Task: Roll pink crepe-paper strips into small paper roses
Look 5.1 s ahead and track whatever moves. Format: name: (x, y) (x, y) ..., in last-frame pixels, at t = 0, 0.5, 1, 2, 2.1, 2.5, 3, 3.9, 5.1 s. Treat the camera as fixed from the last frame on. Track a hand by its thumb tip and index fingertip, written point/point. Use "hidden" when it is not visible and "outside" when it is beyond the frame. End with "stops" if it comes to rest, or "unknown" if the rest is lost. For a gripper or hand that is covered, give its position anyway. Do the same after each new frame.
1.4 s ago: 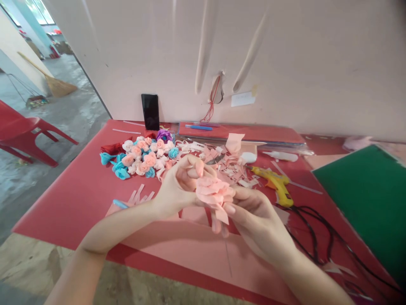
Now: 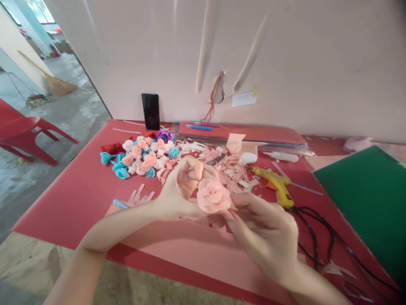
pink crepe-paper rose: (213, 197) (209, 198) (201, 205) (202, 213) (203, 213) (201, 201) (204, 195) (219, 206) (224, 238)
left hand: (227, 216)/(194, 182) (222, 215)/(213, 176) (216, 223)/(235, 189) (202, 217)/(235, 224) (205, 218)/(234, 222) (209, 212)/(227, 202) (212, 209)/(230, 191) (214, 183)/(216, 192) (214, 221)/(226, 228)
right hand: (216, 206)/(221, 216) (217, 209)/(214, 214) (224, 215)/(217, 223) (219, 219)/(225, 236) (219, 217)/(225, 234) (224, 207)/(214, 211) (226, 205)/(215, 213) (225, 197)/(214, 208) (232, 220)/(218, 232)

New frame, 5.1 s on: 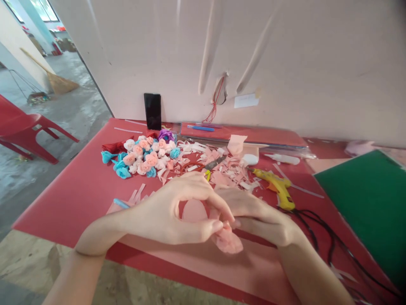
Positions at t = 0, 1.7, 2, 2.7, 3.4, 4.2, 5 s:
pink crepe-paper rose: (227, 240) (237, 239) (235, 238) (232, 241) (228, 238) (225, 244) (221, 247)
left hand: (217, 222)/(230, 230) (233, 225)/(228, 230) (233, 217)/(227, 227) (222, 222)/(226, 234) (230, 210)/(226, 231) (214, 231)/(229, 238) (225, 234)/(218, 241)
right hand: (236, 221)/(221, 233) (236, 220)/(238, 233) (236, 220)/(235, 231) (230, 222)/(220, 231) (233, 220)/(223, 235) (228, 224)/(218, 236) (224, 222)/(213, 236)

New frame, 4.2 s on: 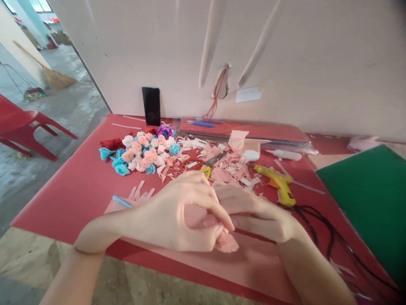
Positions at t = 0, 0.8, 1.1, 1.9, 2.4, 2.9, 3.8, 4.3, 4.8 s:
pink crepe-paper rose: (226, 242) (222, 245) (234, 234) (245, 201) (234, 205) (232, 210) (229, 215) (230, 200) (247, 178)
left hand: (214, 229)/(230, 236) (226, 232)/(218, 239) (226, 197)/(225, 218) (221, 180)/(229, 184) (241, 221)/(242, 201) (236, 219)/(242, 215) (235, 224)/(253, 216) (234, 209)/(243, 201) (213, 167)/(223, 176)
right hand: (229, 222)/(219, 233) (225, 220)/(213, 233) (237, 216)/(225, 227) (238, 193)/(228, 203) (239, 196)/(234, 208) (240, 200)/(221, 206) (253, 211)/(236, 214) (240, 195)/(231, 198) (235, 169)/(228, 178)

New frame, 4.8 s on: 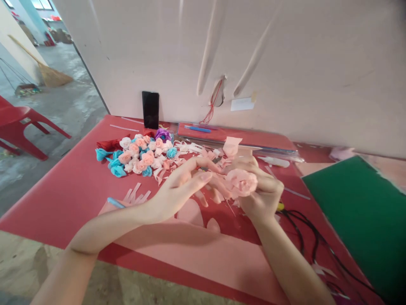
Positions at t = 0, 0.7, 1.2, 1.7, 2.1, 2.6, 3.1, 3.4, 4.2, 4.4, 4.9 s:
pink crepe-paper rose: (240, 182) (238, 173) (239, 173) (238, 173) (238, 174) (235, 173) (241, 172) (211, 198) (238, 193) (238, 193) (229, 201)
pink crepe-paper petal: (190, 213) (190, 213) (190, 213) (190, 213) (191, 215) (192, 215) (199, 207) (195, 193) (214, 171) (209, 167) (221, 178)
left hand: (210, 171)/(219, 180) (184, 199)/(185, 199) (187, 200)/(191, 203) (189, 203)/(193, 204) (188, 201)/(189, 208) (189, 203)/(189, 210) (195, 199)/(193, 203) (188, 187)/(195, 193) (214, 177)/(226, 182) (204, 169)/(210, 182) (220, 194)/(239, 201)
right hand: (230, 174)/(223, 182) (232, 171)/(231, 186) (234, 171)/(232, 187) (232, 172)/(236, 190) (233, 173)/(237, 189) (230, 173)/(233, 189) (236, 173)/(235, 194) (214, 197)/(203, 199) (231, 183)/(223, 192) (232, 182)/(225, 196) (221, 185)/(214, 203)

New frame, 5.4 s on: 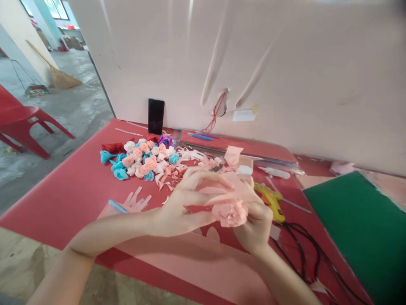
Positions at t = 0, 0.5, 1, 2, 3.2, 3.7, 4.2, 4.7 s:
pink crepe-paper rose: (223, 200) (215, 192) (212, 188) (222, 182) (219, 188) (215, 186) (226, 195) (228, 201)
pink crepe-paper petal: (232, 188) (223, 178) (219, 175) (229, 172) (222, 203) (227, 193) (215, 193) (219, 198)
left hand: (225, 212)/(242, 211) (228, 199)/(222, 208) (222, 193)/(219, 198) (222, 193)/(224, 189) (222, 197)/(209, 194) (217, 192)/(191, 189) (223, 204)/(202, 191) (211, 194)/(200, 193)

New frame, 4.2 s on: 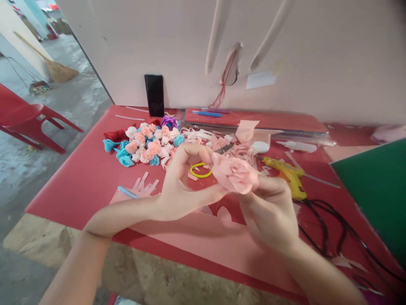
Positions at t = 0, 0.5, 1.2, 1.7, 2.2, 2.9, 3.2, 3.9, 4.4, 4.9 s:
pink crepe-paper rose: (237, 174) (240, 181) (222, 188) (214, 197) (207, 203) (206, 213) (208, 206) (207, 194) (212, 194) (210, 203)
pink crepe-paper petal: (225, 172) (229, 178) (244, 182) (229, 186) (226, 198) hidden hidden hidden hidden hidden
left hand: (234, 184)/(207, 171) (218, 173)/(205, 174) (237, 205)/(238, 150) (238, 206)/(254, 160) (214, 207)/(255, 189) (212, 205)/(250, 226) (224, 213)/(250, 215) (210, 200)/(247, 193) (207, 206)/(263, 184) (214, 197)/(257, 193)
right hand: (227, 185)/(226, 191) (231, 190)/(227, 198) (239, 196)/(242, 218) (233, 200)/(236, 218) (234, 203)/(233, 227) (235, 209)/(234, 231) (230, 203)/(233, 225) (240, 200)/(221, 208) (243, 199)/(236, 220) (242, 202)/(228, 218)

